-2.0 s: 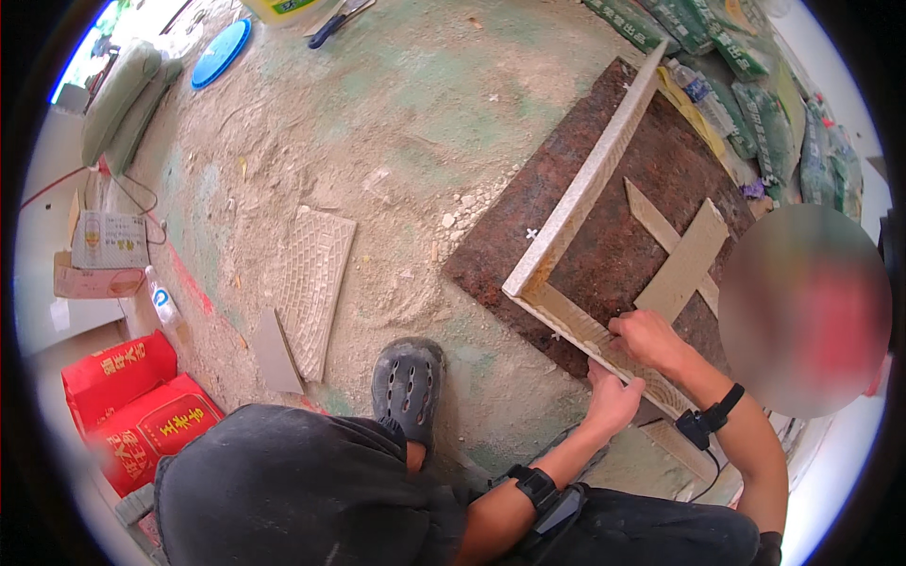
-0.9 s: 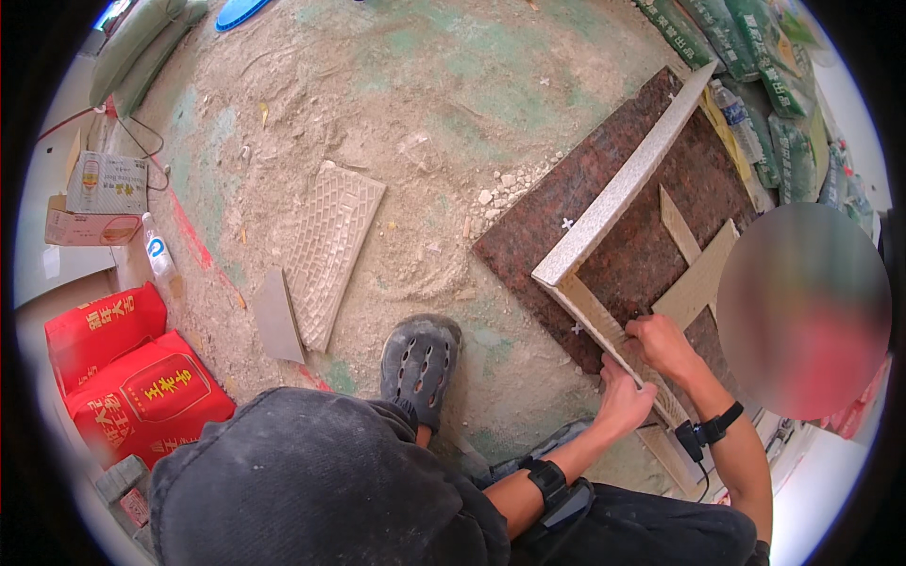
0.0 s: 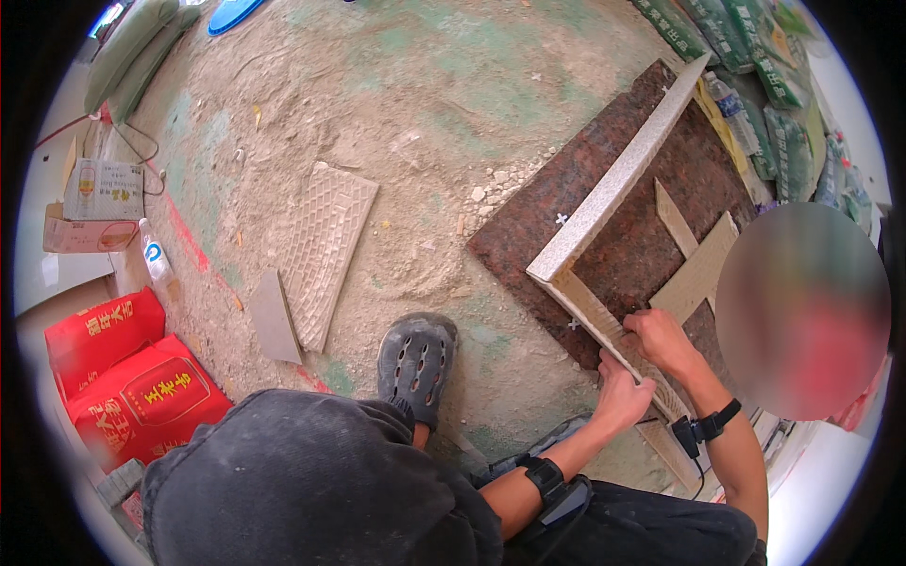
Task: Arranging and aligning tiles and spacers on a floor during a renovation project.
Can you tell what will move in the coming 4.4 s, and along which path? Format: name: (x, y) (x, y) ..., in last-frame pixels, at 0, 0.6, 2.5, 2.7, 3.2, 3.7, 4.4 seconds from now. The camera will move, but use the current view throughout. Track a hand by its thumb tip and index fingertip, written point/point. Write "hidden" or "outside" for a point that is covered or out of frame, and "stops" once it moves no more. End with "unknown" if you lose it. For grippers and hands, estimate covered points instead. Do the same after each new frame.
beige L-section glued tile edging piece: (613, 338) (610, 343) (657, 401) (654, 401) (644, 403) (657, 408) (658, 406)
left hand: (644, 379)/(618, 343) (638, 382)/(616, 346) (613, 360)/(608, 344) (609, 354)/(596, 334) (578, 340)/(575, 322) (616, 354)/(607, 335) (610, 354)/(598, 336)
right hand: (628, 343)/(634, 333) (625, 344)/(630, 333) (685, 449)/(674, 435) (683, 449)/(674, 437) (685, 456)/(676, 439) (687, 456)/(679, 441) (691, 440)/(680, 437)

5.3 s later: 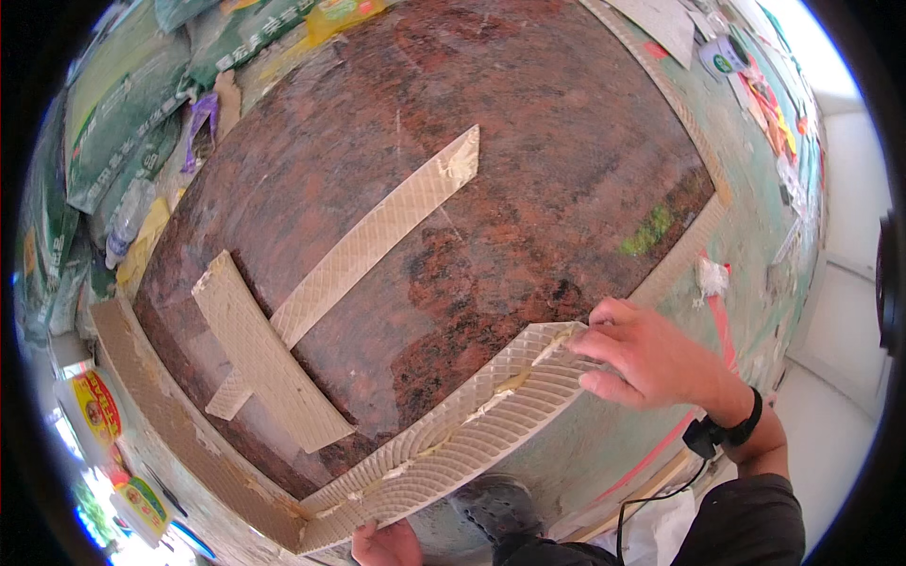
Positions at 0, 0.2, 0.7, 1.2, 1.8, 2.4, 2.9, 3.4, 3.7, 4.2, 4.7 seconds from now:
beige L-section glued tile edging piece: (453, 436) (449, 438) (461, 434) (466, 425) (460, 430) (448, 438) (467, 424) (475, 408) (477, 414) (449, 443) (428, 439)
left hand: (368, 521)/(358, 491) (370, 522)/(363, 493) (368, 523)/(363, 495) (367, 522)/(360, 494) (369, 521)/(362, 493) (373, 522)/(362, 487) (368, 516)/(365, 490) (345, 518)/(350, 496) (345, 519)/(351, 495) (387, 510)/(380, 483) (410, 483)/(415, 478)
right hand: (583, 384)/(583, 351) (572, 402)/(577, 369) (614, 335)/(608, 322) (595, 310)/(592, 297) (588, 331)/(568, 326) (578, 344)/(576, 342) (631, 278)/(637, 265) (590, 336)/(590, 320) (583, 342)/(580, 331) (605, 327)/(601, 308) (608, 287)/(606, 275)

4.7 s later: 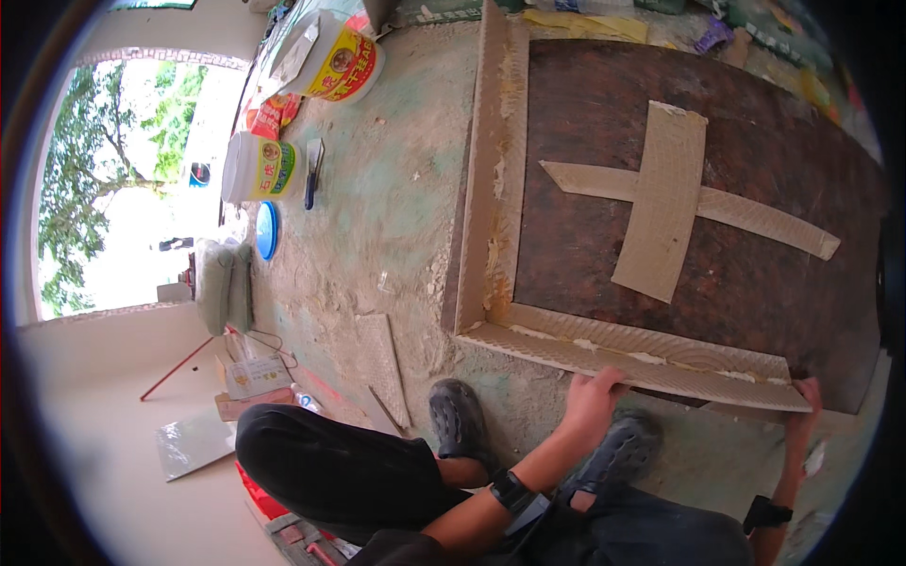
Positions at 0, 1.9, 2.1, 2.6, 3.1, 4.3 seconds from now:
beige L-section glued tile edging piece: (637, 362) (658, 338) (667, 329) (677, 308) stops
left hand: (619, 376)/(623, 377) (650, 365)/(637, 348) (651, 353)/(632, 333) (658, 347)/(631, 328) (659, 345)/(633, 328) (654, 347)/(642, 329)
right hand: (793, 393)/(796, 386) (807, 385)/(807, 377) (809, 377)/(812, 371) (816, 368)/(820, 359) stops

